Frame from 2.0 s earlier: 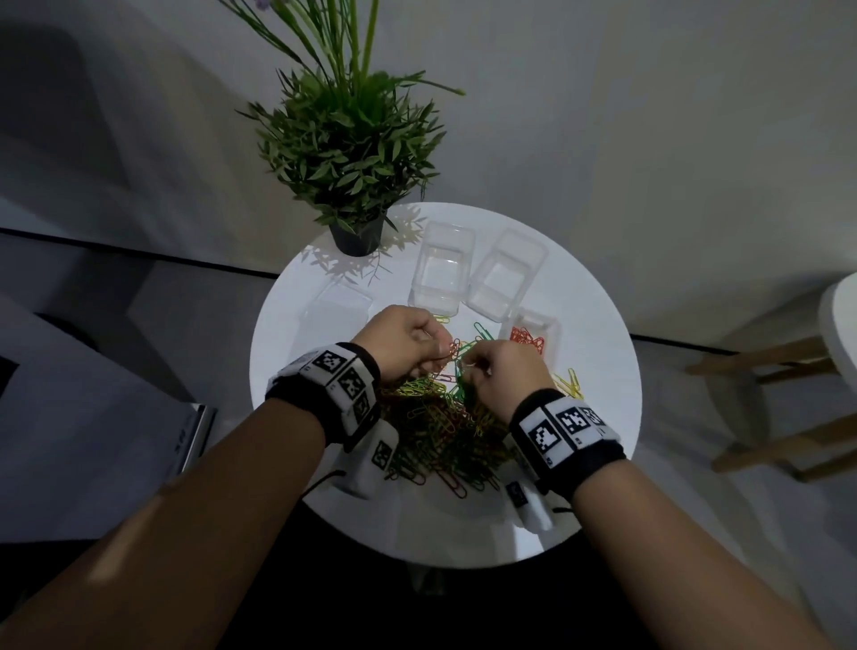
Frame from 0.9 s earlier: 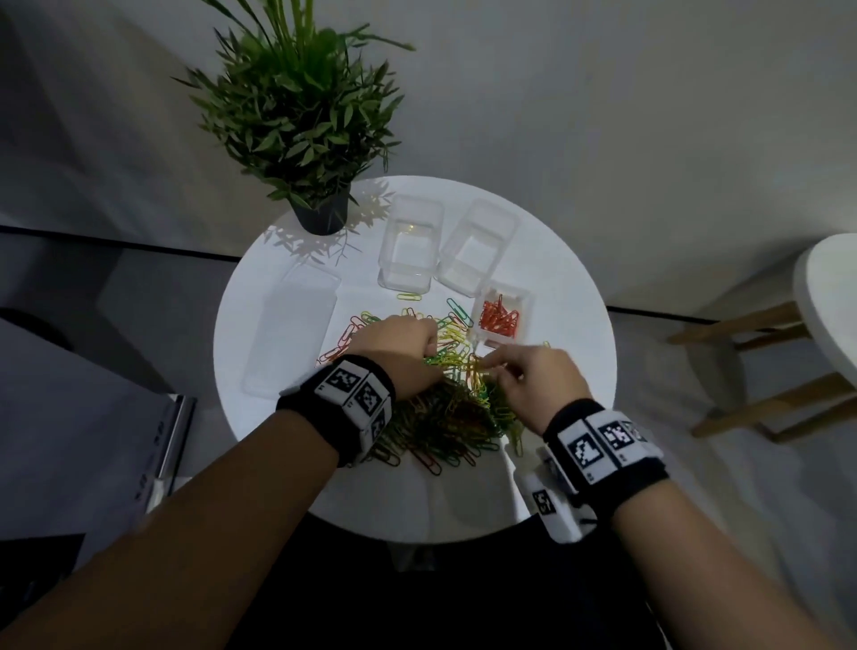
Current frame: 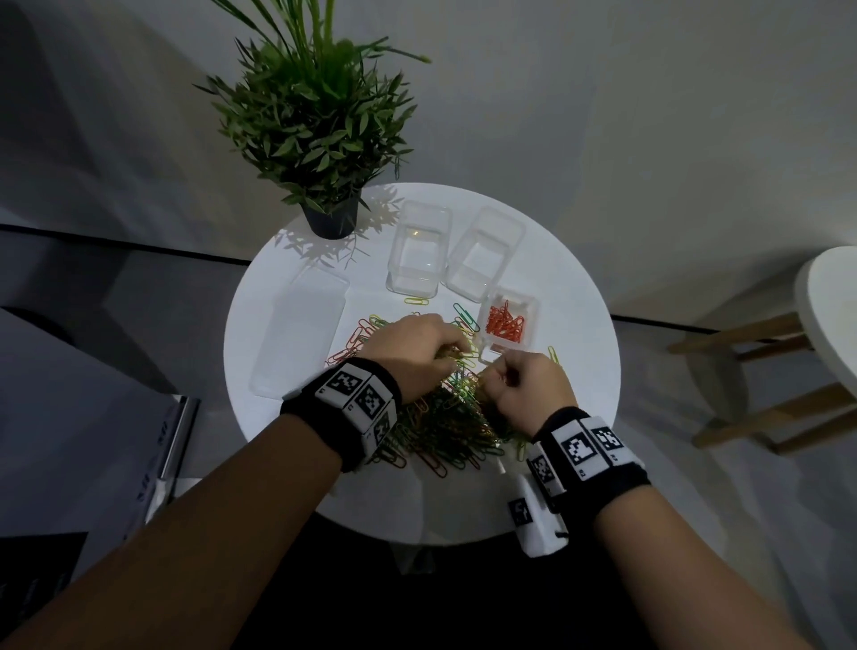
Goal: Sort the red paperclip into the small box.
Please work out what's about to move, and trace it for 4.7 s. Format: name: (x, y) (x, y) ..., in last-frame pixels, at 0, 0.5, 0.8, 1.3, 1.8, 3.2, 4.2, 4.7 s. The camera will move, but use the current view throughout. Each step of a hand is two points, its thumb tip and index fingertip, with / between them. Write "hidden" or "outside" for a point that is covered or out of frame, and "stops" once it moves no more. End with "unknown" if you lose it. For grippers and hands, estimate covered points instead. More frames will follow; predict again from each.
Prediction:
red paperclip: hidden (482, 353) (500, 336) hidden hidden hidden hidden hidden
yellow paperclip: hidden hidden hidden (486, 335) (493, 350) hidden hidden hidden
left hand: (455, 358)/(471, 343) (472, 348)/(464, 365) (473, 346)/(464, 355) (474, 336)/(477, 336) (478, 344)/(478, 350) (437, 416)/(429, 405) (447, 407)/(451, 412) (397, 371)/(399, 378)
right hand: (489, 378)/(487, 388) (492, 375)/(489, 357) (508, 340)/(503, 343) (499, 345)/(494, 326) (500, 372)/(481, 338) (523, 422)/(491, 409) (518, 394)/(505, 378) (475, 416)/(468, 417)

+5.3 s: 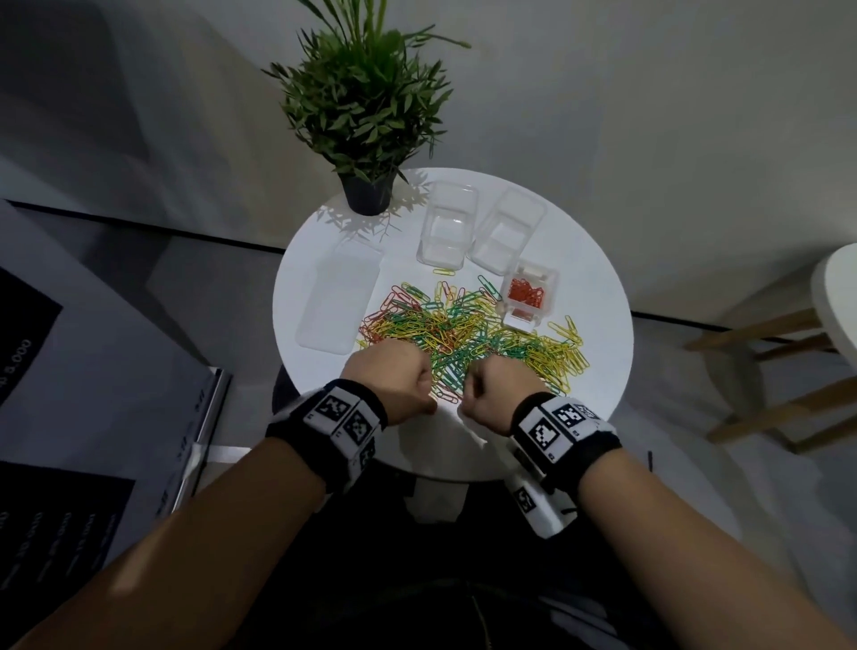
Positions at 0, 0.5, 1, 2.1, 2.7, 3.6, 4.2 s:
left hand: (436, 397)/(419, 387) (383, 310)/(373, 291) (394, 315)/(389, 318) (396, 307)/(399, 313) (408, 333)/(411, 316) (406, 314)/(406, 305) (361, 325)/(369, 326)
right hand: (470, 389)/(473, 399) (499, 356)/(467, 333) (447, 349)/(439, 341) (428, 342)/(428, 352) (481, 350)/(450, 335) (432, 353)/(429, 359) (433, 350)/(428, 349)

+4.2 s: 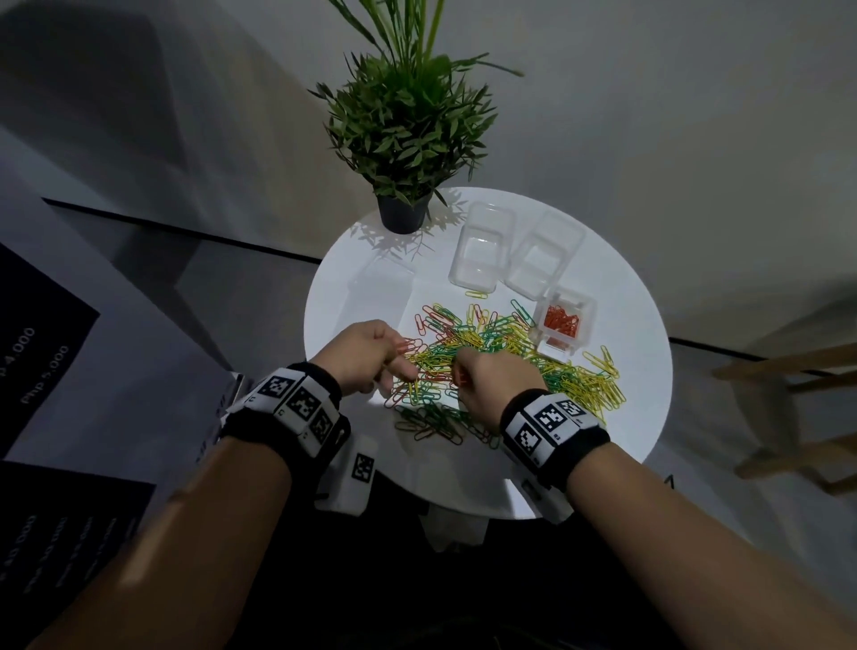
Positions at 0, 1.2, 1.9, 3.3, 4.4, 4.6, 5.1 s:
small bunch of red paperclips: hidden (484, 357) (527, 347) hidden hidden hidden hidden
red paperclip: (408, 346) (410, 357) (478, 336) hidden hidden hidden hidden
left hand: (394, 348)/(402, 350) (402, 353)/(401, 368) (465, 333)/(474, 352) (577, 284)/(601, 299) (395, 400)/(388, 389) (381, 380)/(386, 389) (391, 358)/(387, 367)
right hand: (465, 377)/(459, 376) (480, 349)/(489, 352) (530, 346)/(534, 329) (655, 308)/(641, 306) (452, 380)/(425, 361) (439, 357)/(420, 351) (411, 343)/(422, 343)

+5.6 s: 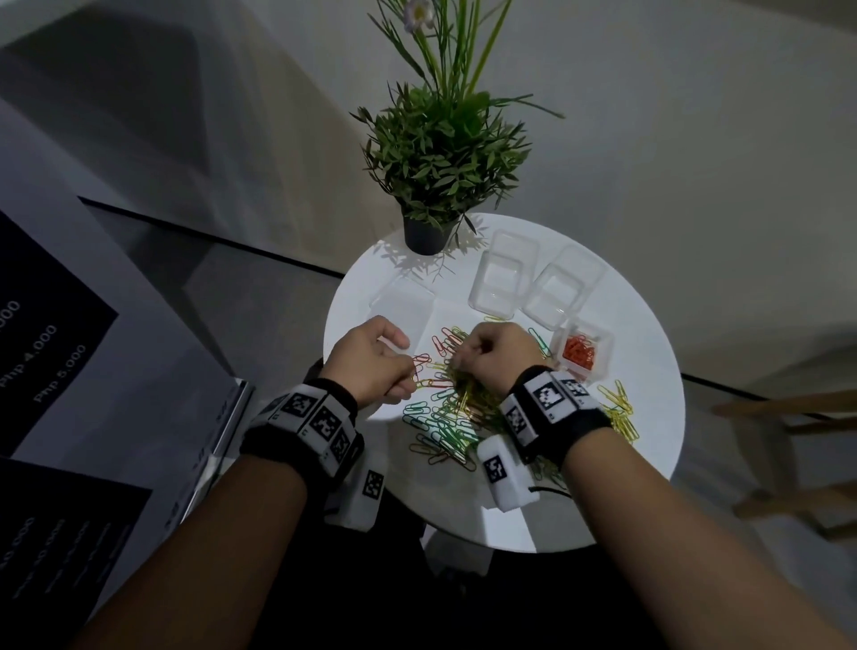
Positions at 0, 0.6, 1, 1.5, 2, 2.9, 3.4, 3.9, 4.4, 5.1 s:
red paperclip: hidden hidden hidden hidden hidden hidden (457, 357) (452, 354) (529, 323) (596, 323)
left hand: (400, 366)/(403, 350) (406, 373)/(390, 360) (394, 341)/(405, 341) (427, 347)/(426, 351) (434, 326)/(436, 331) (437, 336)/(436, 340) (427, 343)/(437, 349) (435, 352)/(432, 342) (427, 350)/(429, 347) (569, 324)/(565, 341)
right hand: (461, 361)/(461, 362) (475, 309)/(465, 312) (468, 338)/(458, 337) (462, 358)/(461, 354) (496, 342)/(487, 330) (477, 348)/(478, 350) (478, 347)/(479, 347) (464, 358)/(461, 354) (535, 344)/(542, 340) (608, 328)/(612, 325)

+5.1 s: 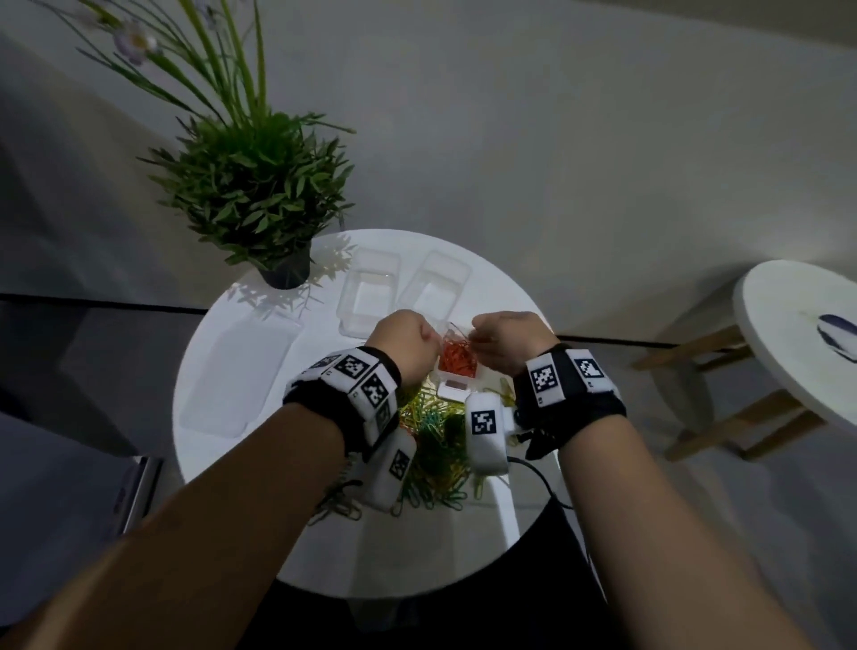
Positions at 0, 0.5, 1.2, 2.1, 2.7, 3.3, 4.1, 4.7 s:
left hand: (434, 336)/(431, 357) (455, 327)/(465, 318) (349, 419)/(369, 395) (396, 416)/(398, 421) (357, 400)/(368, 389) (428, 418)/(435, 414) (421, 415)/(422, 403) (429, 403)/(432, 403)
right hand: (474, 332)/(474, 330) (521, 362)/(510, 351) (463, 399)/(447, 380) (421, 440)/(414, 429) (421, 444)/(414, 441) (471, 416)/(461, 420) (497, 400)/(481, 400) (483, 431)/(469, 416)

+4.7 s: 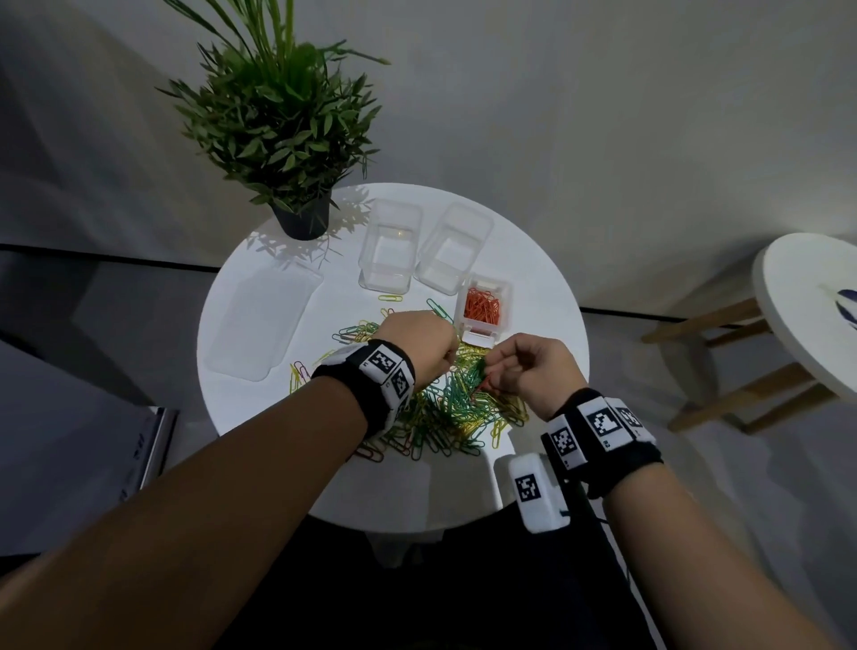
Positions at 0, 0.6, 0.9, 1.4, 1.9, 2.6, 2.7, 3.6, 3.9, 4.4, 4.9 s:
red paperclip: hidden hidden (514, 351) hidden hidden hidden hidden hidden (523, 327) hidden hidden
left hand: (448, 355)/(451, 357) (445, 356)/(443, 349) (447, 361)/(441, 353) (443, 354)/(439, 356) (439, 359)/(436, 361) (427, 350)/(437, 338) (427, 347)/(436, 341) (468, 359)/(473, 360) (471, 301)/(484, 287) (476, 290)/(486, 254) (408, 306)/(424, 307)
right hand: (501, 384)/(489, 368) (514, 372)/(494, 362) (523, 359)/(505, 340) (531, 334)/(532, 342) (500, 378)/(486, 388) (492, 370)/(492, 378) (498, 368)/(496, 374) (509, 368)/(510, 374) (523, 337)/(529, 343) (516, 280)/(513, 277) (516, 292)/(508, 279)

